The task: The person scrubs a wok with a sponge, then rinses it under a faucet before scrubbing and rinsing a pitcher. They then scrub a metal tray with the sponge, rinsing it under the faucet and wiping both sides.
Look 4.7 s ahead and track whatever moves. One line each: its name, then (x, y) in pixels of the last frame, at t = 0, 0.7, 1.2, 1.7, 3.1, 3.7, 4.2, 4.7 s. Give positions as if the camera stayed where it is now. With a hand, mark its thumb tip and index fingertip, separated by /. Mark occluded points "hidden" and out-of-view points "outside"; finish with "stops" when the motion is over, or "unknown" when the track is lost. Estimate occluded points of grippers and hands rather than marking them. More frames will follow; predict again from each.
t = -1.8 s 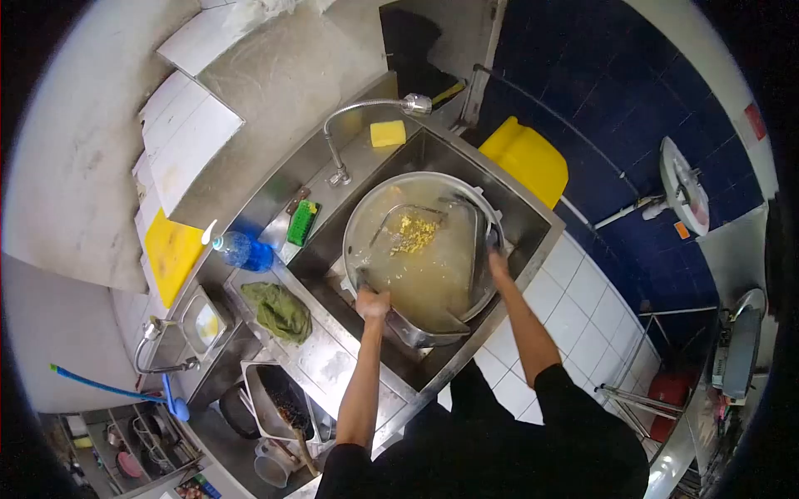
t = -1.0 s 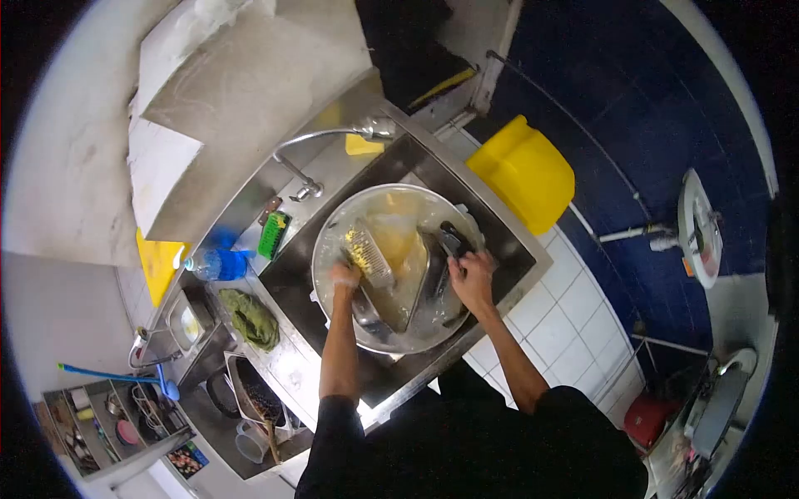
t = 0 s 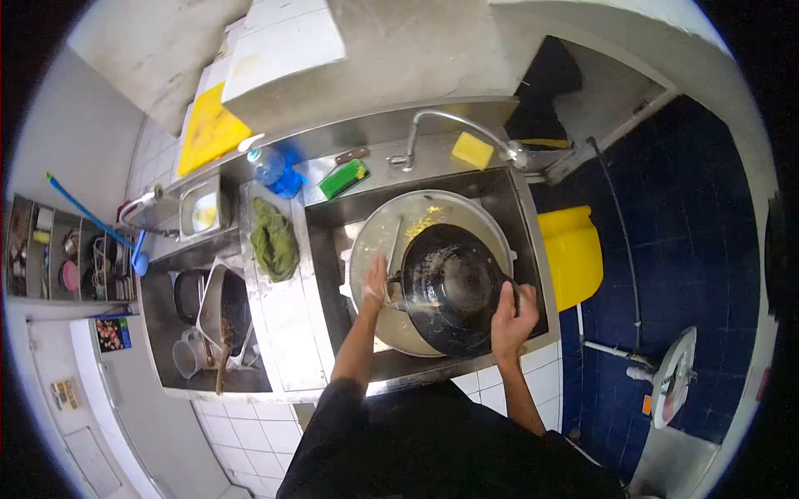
black wok: (454, 289) (420, 293) (428, 277) (432, 291) (287, 325) (275, 317) (220, 324) (214, 333)
soapy yellow sponge: (206, 216) (206, 216) (206, 216) (206, 216) (216, 205) (194, 207) (253, 326) (227, 299)
deep rectangular metal tray: (399, 249) (423, 237) (423, 264) stops
left hand: (390, 282)/(383, 254) (375, 281)/(386, 281) (387, 257)/(394, 259) (396, 264)/(398, 260) (224, 207)/(214, 200) (194, 204)/(199, 212) (249, 339)/(246, 329) (227, 309)/(223, 302)
right hand: (503, 289)/(505, 295) (468, 289)/(470, 295) (478, 260)/(478, 274) (465, 273)/(480, 285) (337, 344)/(334, 353) (302, 358)/(316, 347) (251, 339)/(257, 333) (245, 340)/(249, 339)

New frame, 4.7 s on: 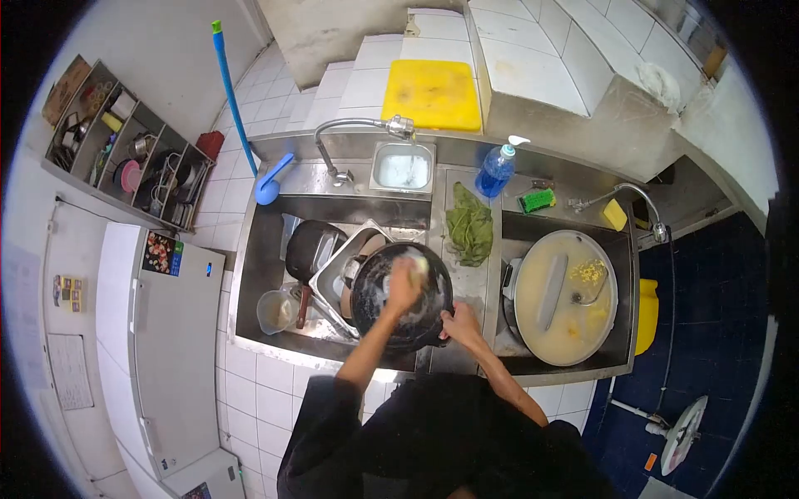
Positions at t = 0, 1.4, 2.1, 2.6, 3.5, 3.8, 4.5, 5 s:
black wok: (401, 296) (344, 276) (325, 285) (328, 287) (334, 294) (338, 291) (306, 269) (353, 274)
soapy yellow sponge: (418, 266) (374, 298) (358, 302) (372, 293) (371, 320) (327, 305) (252, 265) (304, 224)
left hand: (420, 275)/(414, 267) (373, 293)/(371, 291) (357, 305)/(355, 299) (369, 302)/(371, 299) (361, 323)/(363, 316) (325, 306)/(330, 296) (254, 259)/(261, 277) (312, 226)/(304, 221)
right hand: (447, 311)/(447, 311) (382, 289)/(386, 282) (355, 300)/(365, 290) (358, 311)/(370, 299) (370, 313)/(382, 301) (381, 304)/(389, 292) (384, 241)/(369, 237) (384, 262)/(381, 282)

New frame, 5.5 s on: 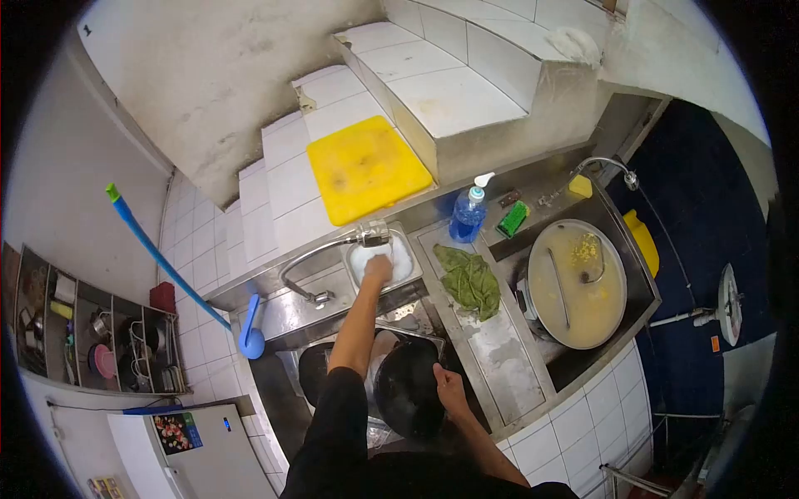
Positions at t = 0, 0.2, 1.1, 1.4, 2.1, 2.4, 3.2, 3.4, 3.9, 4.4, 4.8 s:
black wok: (411, 389) (409, 387) (363, 431) (376, 405) (364, 440) (376, 413) (378, 408) (373, 415) (365, 423) (363, 410) (364, 423)
soapy yellow sponge: (380, 261) (391, 263) (321, 405) (334, 435) (334, 431) (290, 392) (357, 434) (382, 446) (367, 441) (391, 434) (397, 412)
left hand: (391, 267)/(385, 262) (389, 257)/(382, 256) (327, 401)/(323, 392) (336, 432)/(325, 420) (338, 426)/(328, 410) (292, 383)/(300, 377) (361, 430)/(349, 414) (392, 452)/(387, 430) (369, 440)/(382, 430) (393, 441)/(389, 432) (394, 413)/(387, 404)
right hand: (433, 365)/(436, 385) (438, 360)/(436, 377) (358, 416)/(376, 417) (409, 369)/(405, 389) (365, 420)/(378, 425) (441, 394)/(420, 397) (417, 425)/(411, 409) (415, 434)/(417, 403) (403, 445)/(419, 411) (401, 434)/(419, 400) (407, 445)/(413, 414)

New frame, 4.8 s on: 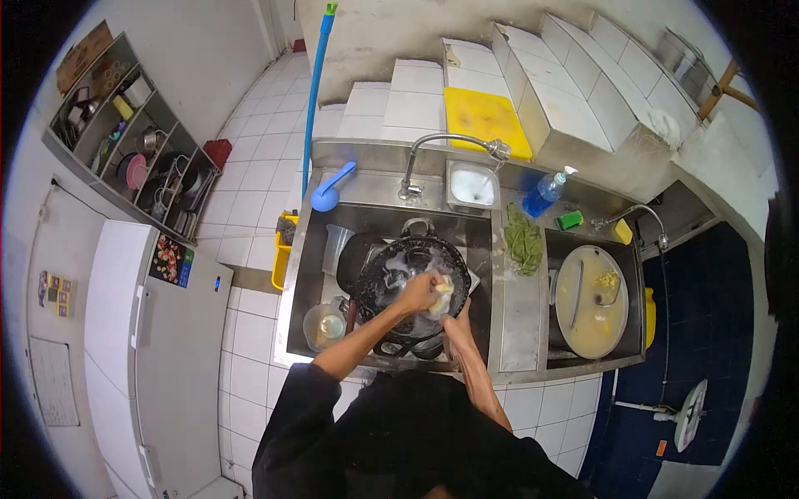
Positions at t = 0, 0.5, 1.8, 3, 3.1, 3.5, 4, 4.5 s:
black wok: (415, 287) (435, 287) (430, 297) (402, 293) stops
soapy yellow sponge: (442, 294) (413, 287) (404, 307) (381, 310) (378, 305) (387, 314) (474, 269) (475, 180)
chrome gooseneck faucet with large spray head: (439, 137) (439, 137) (439, 137) (439, 137) (440, 138) (421, 167) (424, 158) (424, 158)
left hand: (440, 293)/(437, 283) (412, 290)/(414, 280) (402, 309)/(403, 301) (385, 306)/(379, 302) (379, 298)/(373, 297) (390, 311)/(382, 311) (477, 263)/(471, 259) (484, 185)/(477, 183)
right hand: (443, 321)/(456, 299) (454, 324)/(475, 301) (463, 323)/(467, 302) (508, 131)/(511, 129) (493, 133)/(497, 133) (429, 222)/(440, 205) (490, 320)/(488, 317) (577, 349)/(573, 348)

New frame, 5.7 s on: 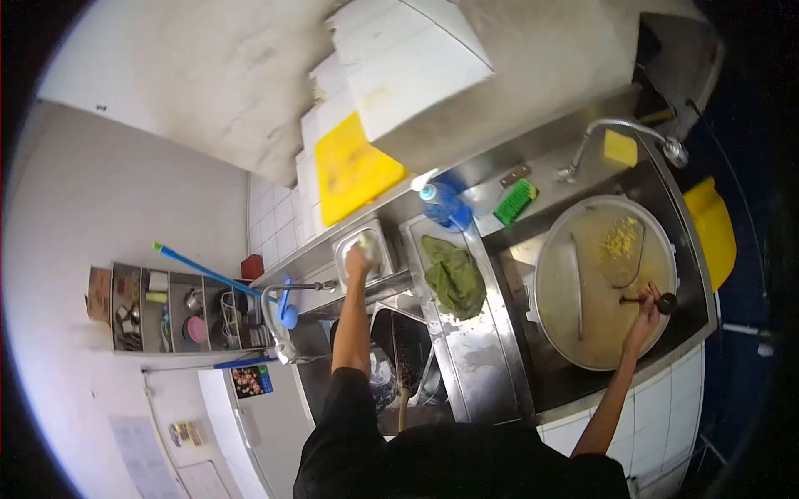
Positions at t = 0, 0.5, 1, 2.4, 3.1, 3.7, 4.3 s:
soapy yellow sponge: (363, 246) (367, 305) (335, 376) (339, 384) (339, 387) (344, 380) (304, 375)
small metal ladle: (655, 302) (480, 339) (362, 375) (346, 387) (357, 402) (340, 394) (337, 391)
left hand: (372, 255)/(358, 247) (350, 292)/(361, 296) (342, 388)/(336, 381) (332, 377)/(339, 373) (331, 374)/(345, 383) (343, 376)/(348, 370) (300, 369)/(311, 382)
right hand: (652, 295)/(650, 285) (473, 332)/(477, 328) (354, 365)/(356, 360) (341, 380)/(342, 371) (349, 398)/(349, 379) (337, 406)/(331, 381) (336, 393)/(335, 383)

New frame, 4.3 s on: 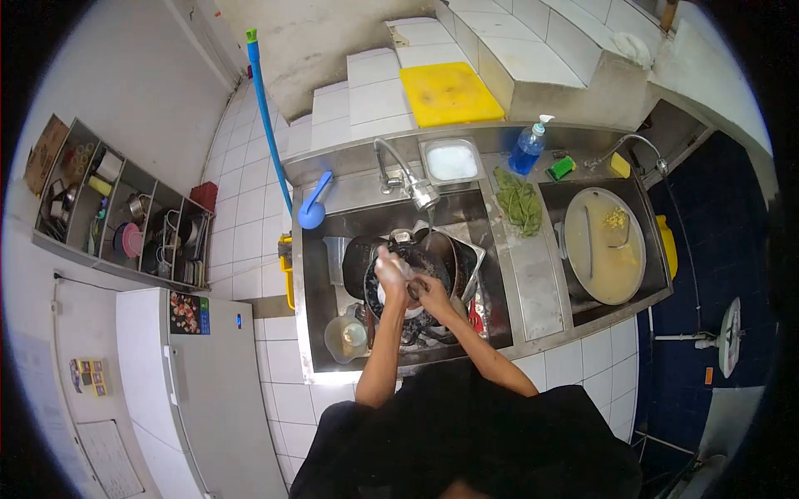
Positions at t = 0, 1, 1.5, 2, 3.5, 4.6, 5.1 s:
soapy yellow sponge: (385, 254) (425, 289) (424, 305) (432, 284) (473, 162) (431, 158) (433, 159)
small metal ladle: (411, 286) (428, 269) (459, 259) (447, 269) hidden hidden hidden
left hand: (379, 247)/(393, 265) (429, 276)/(434, 284) (428, 294)/(430, 297) (434, 275)/(432, 273) (481, 163)/(472, 163) (446, 164)/(435, 157) (441, 159)/(433, 157)
right hand: (411, 288)/(409, 276) (424, 263)/(418, 263) (455, 250)/(456, 245) (439, 264)/(435, 260) (565, 252)/(566, 246) (612, 252)/(615, 252) (619, 262)/(612, 268)

